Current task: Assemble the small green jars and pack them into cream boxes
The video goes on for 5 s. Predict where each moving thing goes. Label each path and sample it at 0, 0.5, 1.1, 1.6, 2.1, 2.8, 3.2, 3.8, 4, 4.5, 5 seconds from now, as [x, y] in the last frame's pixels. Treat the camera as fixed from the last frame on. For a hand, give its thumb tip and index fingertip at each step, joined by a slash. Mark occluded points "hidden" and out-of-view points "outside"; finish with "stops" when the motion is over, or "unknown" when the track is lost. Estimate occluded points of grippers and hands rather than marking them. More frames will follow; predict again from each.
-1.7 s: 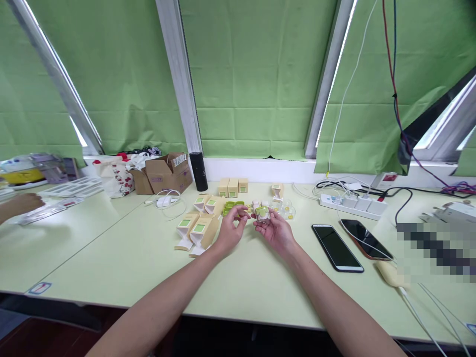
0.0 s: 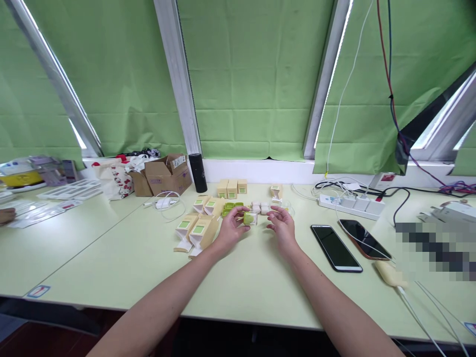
small green-lidded jar: [250, 218] [251, 227] [254, 233] stops
cream cardboard box with green label: [275, 192] [275, 192] [275, 192] [275, 192] [276, 192] [269, 173] [271, 196] [268, 202] [265, 209] [252, 217] [254, 217]
left hand: [252, 228]/[248, 212] [253, 234]/[255, 220] [255, 212]/[259, 203] [270, 202]/[275, 192] [278, 202]/[279, 192] [257, 188]/[256, 172] [248, 232]/[263, 211] [255, 217]/[252, 198] [253, 217]/[252, 202] [238, 218]/[246, 212] [242, 220]/[248, 208]
right hand: [269, 214]/[272, 208] [271, 214]/[275, 211] [271, 215]/[275, 212] [273, 216]/[275, 212] [272, 216]/[274, 212] [272, 210]/[273, 206] [270, 202]/[264, 203] [264, 212]/[267, 204] [261, 219]/[265, 204] [269, 219]/[269, 209] [268, 220]/[269, 212]

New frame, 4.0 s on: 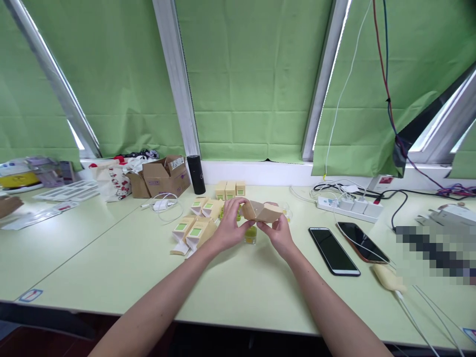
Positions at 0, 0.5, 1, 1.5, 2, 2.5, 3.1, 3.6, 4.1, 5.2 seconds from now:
cream cardboard box with green label: [262, 212] [249, 220] [250, 221] [239, 204] [243, 211] [245, 215] [249, 217] stops
left hand: [251, 220]/[250, 204] [235, 221]/[244, 215] [240, 223]/[245, 211] [240, 217]/[238, 207] [239, 211]/[234, 202] [240, 211]/[235, 207] [242, 220]/[242, 205] [245, 223]/[246, 208] stops
right hand: [258, 222]/[263, 207] [267, 222]/[267, 212] [266, 222]/[267, 215] [267, 220]/[267, 212] [264, 222]/[263, 208] [259, 225]/[251, 214] [260, 221]/[257, 210] [257, 226]/[257, 209] [255, 231]/[256, 209] [255, 225]/[255, 210]

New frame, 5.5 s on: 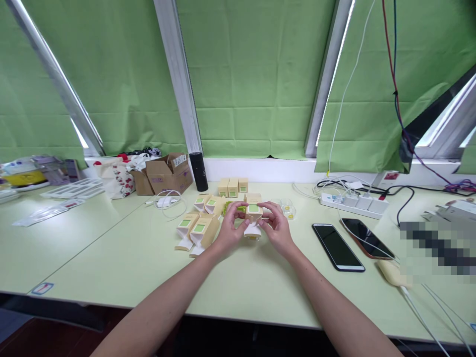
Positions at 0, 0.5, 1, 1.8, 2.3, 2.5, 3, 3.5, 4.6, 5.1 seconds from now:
cream cardboard box with green label: [253, 213] [258, 213] [253, 212] [251, 212] [251, 212] [251, 211] [252, 211] [252, 211] [251, 209] [248, 203]
left hand: [251, 219]/[247, 206] [258, 238]/[252, 203] [252, 222]/[247, 206] [250, 219]/[244, 207] [249, 217]/[244, 208] [249, 217]/[246, 206] [251, 219]/[249, 205] [252, 218]/[249, 207] [251, 218]/[248, 206] [247, 215]/[241, 201]
right hand: [258, 219]/[258, 206] [262, 215]/[263, 204] [259, 218]/[257, 207] [259, 220]/[257, 208] [255, 223]/[255, 208] [256, 221]/[257, 207] [257, 220]/[257, 207] [257, 219]/[257, 208] [256, 219]/[256, 207] [254, 227]/[247, 216]

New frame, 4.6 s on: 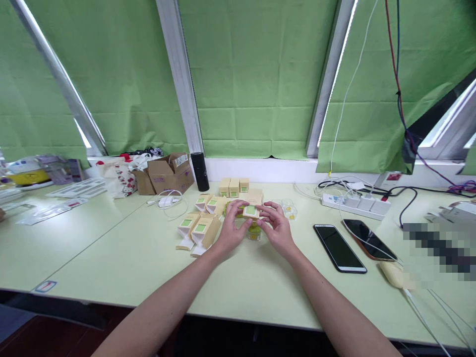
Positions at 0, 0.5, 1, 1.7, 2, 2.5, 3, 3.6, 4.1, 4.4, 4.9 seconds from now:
small green-lidded jar: [254, 231] [254, 231] [254, 231] [266, 221] [268, 222] [268, 221] [269, 222] [268, 222] [268, 206] [260, 211] [261, 213]
cream cardboard box with green label: [252, 209] [249, 203] [243, 206] [247, 213] [254, 226] [254, 226] [255, 228] [251, 231] [253, 233] stops
left hand: [252, 218]/[249, 206] [249, 215]/[242, 201] [247, 212]/[238, 204] [243, 220]/[241, 207] [248, 231]/[250, 218] [248, 219]/[247, 220] [246, 216]/[248, 212] [238, 222]/[245, 210] [238, 224]/[248, 211] stops
right hand: [257, 219]/[257, 208] [255, 227]/[248, 216] [258, 229]/[251, 210] [268, 226]/[265, 216] [271, 228]/[267, 218] [271, 227]/[267, 220] [271, 228]/[267, 219] [271, 228]/[268, 219] [270, 212]/[271, 201] [262, 218]/[263, 206] [262, 219]/[260, 209]

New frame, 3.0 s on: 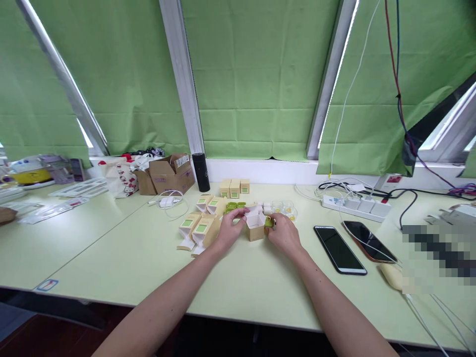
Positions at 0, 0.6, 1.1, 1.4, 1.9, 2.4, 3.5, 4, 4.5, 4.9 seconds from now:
small green-lidded jar: [269, 223] [269, 223] [269, 207] [260, 212] [261, 214] [257, 220] [253, 228] stops
left hand: [247, 217]/[249, 212] [239, 223]/[246, 211] [239, 225]/[248, 212] stops
right hand: [271, 229]/[268, 220] [271, 229]/[268, 220] [270, 213]/[272, 202] [263, 219]/[263, 207] [262, 219]/[261, 210] [259, 224]/[256, 216] [259, 224]/[256, 227] [257, 225]/[256, 228] [256, 227]/[254, 229] [262, 221]/[258, 222]

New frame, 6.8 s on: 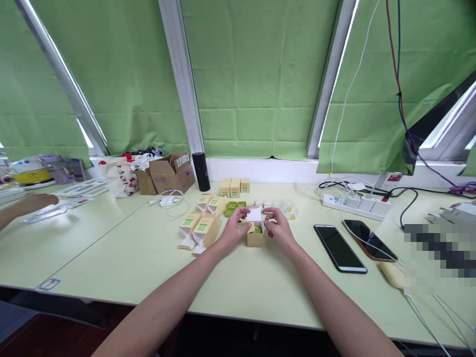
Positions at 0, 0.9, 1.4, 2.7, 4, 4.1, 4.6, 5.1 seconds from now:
right hand: [265, 223]/[265, 212] [259, 225]/[262, 214] [259, 225]/[262, 215] [262, 226]/[264, 227] [260, 232]/[262, 233] [260, 232]/[262, 233] [261, 234]/[262, 235] [268, 228]/[264, 221]

